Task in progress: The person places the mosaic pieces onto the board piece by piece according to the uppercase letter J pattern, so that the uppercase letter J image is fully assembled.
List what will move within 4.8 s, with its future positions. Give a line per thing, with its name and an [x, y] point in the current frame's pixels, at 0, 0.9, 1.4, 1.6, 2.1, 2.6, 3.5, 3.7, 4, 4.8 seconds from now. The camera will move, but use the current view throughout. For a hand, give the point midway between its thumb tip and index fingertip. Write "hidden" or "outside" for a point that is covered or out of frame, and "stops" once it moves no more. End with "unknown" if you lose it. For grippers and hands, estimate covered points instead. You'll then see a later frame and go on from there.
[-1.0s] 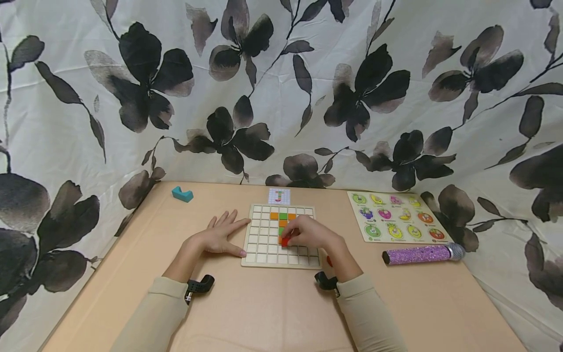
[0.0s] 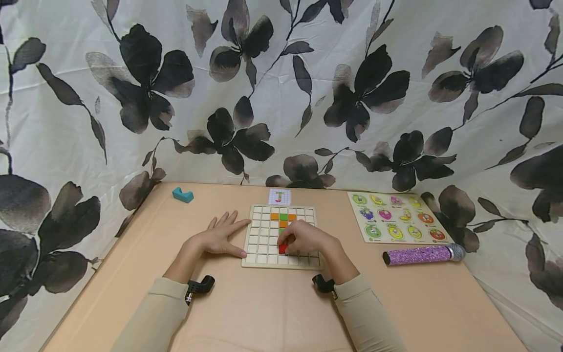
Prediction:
right hand: [280, 252] [279, 251] [278, 252] [278, 249] [289, 238] [311, 238] [326, 257] [327, 261] stops

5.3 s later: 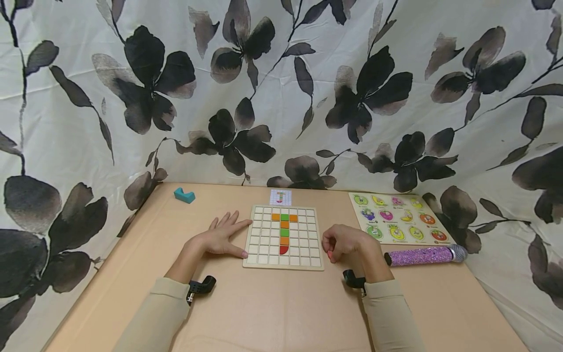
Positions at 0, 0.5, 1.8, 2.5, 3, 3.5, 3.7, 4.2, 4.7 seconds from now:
red quarter-circle mosaic piece: [330, 255] [329, 253] [322, 243] [303, 237] [292, 236] [279, 237] [277, 240] [274, 247] [274, 248]
right hand: [328, 259] [327, 257] [320, 245] [299, 239] [288, 236] [276, 235] [272, 239] [269, 245] [269, 247]

